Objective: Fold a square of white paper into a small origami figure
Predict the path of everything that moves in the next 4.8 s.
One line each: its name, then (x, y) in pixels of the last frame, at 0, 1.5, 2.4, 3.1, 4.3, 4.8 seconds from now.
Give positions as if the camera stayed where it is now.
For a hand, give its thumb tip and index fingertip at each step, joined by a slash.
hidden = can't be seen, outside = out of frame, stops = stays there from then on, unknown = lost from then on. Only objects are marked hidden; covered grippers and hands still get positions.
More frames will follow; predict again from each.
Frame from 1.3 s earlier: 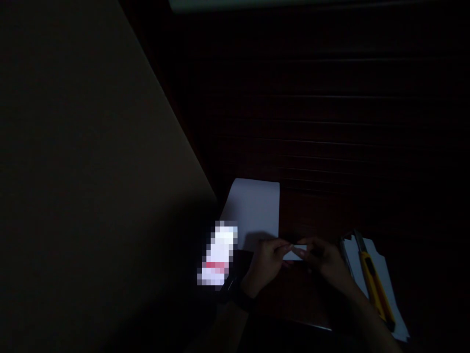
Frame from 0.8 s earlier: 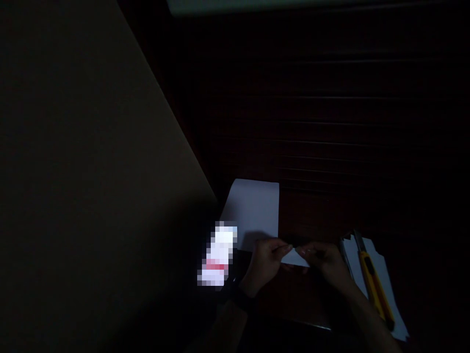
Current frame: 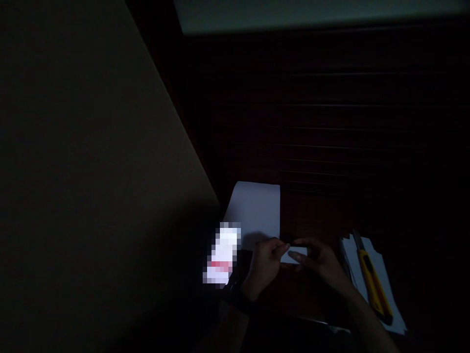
small folded white paper: (294, 255) (298, 239) (294, 248) (299, 250) (290, 241) (286, 239)
left hand: (290, 245)/(291, 252) (291, 232)/(292, 235) (288, 235)/(288, 232) (298, 250)/(291, 227) (284, 232)/(285, 235) (273, 228)/(275, 227)
right hand: (297, 252)/(295, 244) (313, 239)/(307, 238) (304, 250)/(302, 227) (308, 241)/(302, 235) (302, 256)/(299, 249) (306, 256)/(303, 255)

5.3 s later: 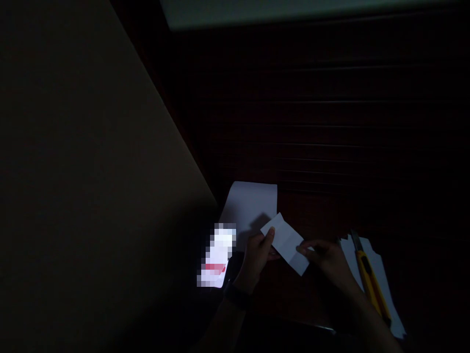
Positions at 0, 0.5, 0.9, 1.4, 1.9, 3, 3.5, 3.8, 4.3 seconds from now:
small folded white paper: (286, 243) (294, 256) (304, 279) (306, 277) (304, 271) (317, 279) (318, 283) (317, 279) (297, 262)
left hand: (274, 232)/(279, 238) (280, 244)/(282, 245) (293, 259)/(293, 267) (288, 247)/(291, 250) (287, 246)/(289, 248) (284, 256)/(295, 252) (286, 259)/(293, 253) (285, 248)/(287, 240) (289, 242)/(290, 247)
right hand: (304, 248)/(302, 248) (312, 260)/(305, 246) (304, 268)/(297, 259) (305, 267)/(298, 261) (307, 259)/(297, 253) (319, 265)/(303, 255) (319, 272)/(303, 249) (317, 265)/(306, 254) (305, 254)/(295, 241)

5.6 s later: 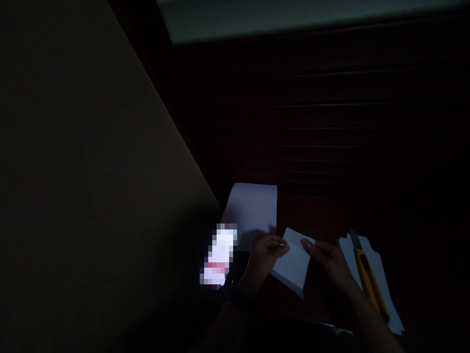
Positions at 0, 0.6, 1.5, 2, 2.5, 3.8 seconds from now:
small folded white paper: (293, 261) (291, 265) (287, 270) (288, 269) (289, 266) (289, 277)
left hand: (290, 247)/(287, 245) (288, 248)/(286, 242) (285, 254)/(288, 253) (282, 250)/(287, 247) (289, 251)/(289, 246) (295, 259)/(291, 264)
right hand: (306, 246)/(307, 256) (308, 246)/(300, 246) (315, 255)/(307, 249) (317, 250)/(312, 249) (304, 250)/(305, 237) (304, 244)/(308, 258)

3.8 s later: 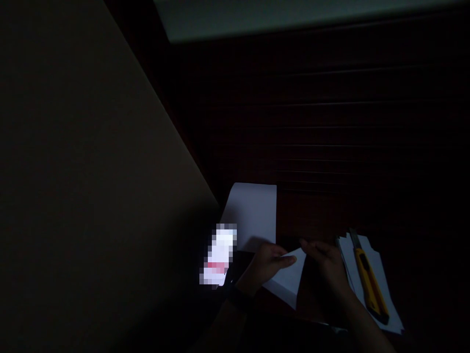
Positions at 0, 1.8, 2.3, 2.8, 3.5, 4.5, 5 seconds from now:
small folded white paper: (289, 277) (300, 268) (301, 267) (293, 252) (288, 248) (296, 261) (305, 271)
left hand: (296, 259)/(292, 264) (292, 254)/(287, 266) (294, 254)/(289, 268) (285, 246)/(288, 253) (280, 240)/(284, 246) (275, 245)/(281, 250) (275, 251)/(285, 249)
right hand: (304, 244)/(308, 258) (316, 240)/(317, 241) (296, 250)/(294, 250) unknown

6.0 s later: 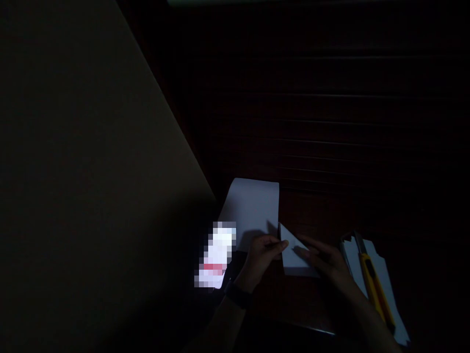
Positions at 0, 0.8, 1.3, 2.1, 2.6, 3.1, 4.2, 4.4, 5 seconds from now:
small folded white paper: (295, 255) (293, 254) (293, 255) (294, 254) (286, 256) (287, 255) (286, 256) (287, 257) (287, 272)
left hand: (287, 243)/(285, 248) (285, 241)/(285, 242) (286, 241)/(283, 242) (287, 245)/(283, 238) (284, 242)/(286, 236) (285, 244)/(286, 233) (291, 241)/(290, 233) (292, 242)/(291, 235) (298, 264)/(298, 252)
right hand: (305, 250)/(298, 238) (303, 246)/(297, 238) (301, 247)/(296, 243) (300, 246)/(297, 241) (293, 251)/(292, 257) (294, 250)/(295, 260) (292, 253)/(291, 259) (292, 254)/(289, 253) (304, 254)/(303, 257)

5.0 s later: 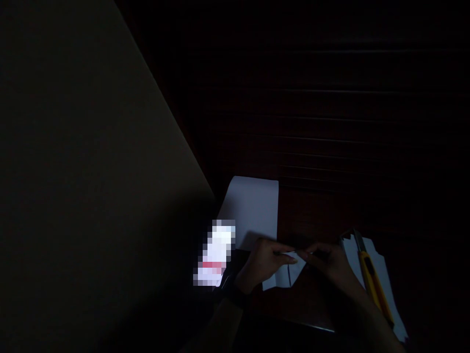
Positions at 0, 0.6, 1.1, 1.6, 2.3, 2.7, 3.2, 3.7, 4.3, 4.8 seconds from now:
small folded white paper: (286, 271) (287, 271) (287, 265) (288, 263) (289, 263) (288, 269) (288, 265) (288, 266) (292, 256) (293, 259)
left hand: (298, 263)/(298, 251) (296, 260)/(296, 248) (293, 253)/(294, 247) (293, 250)/(293, 247) (293, 250)/(294, 247) (296, 253)/(296, 246) (295, 251)/(298, 249) (297, 253)/(300, 251) (294, 248)/(300, 245) (296, 248)/(300, 246)
right hand: (304, 253)/(302, 256) (304, 248)/(302, 252) (304, 246)/(301, 248) (310, 244)/(309, 245) (311, 242)/(309, 242) (308, 244)/(306, 244) (306, 247)/(304, 244) (308, 247)/(306, 248) (308, 243)/(310, 232) (311, 239)/(312, 234)

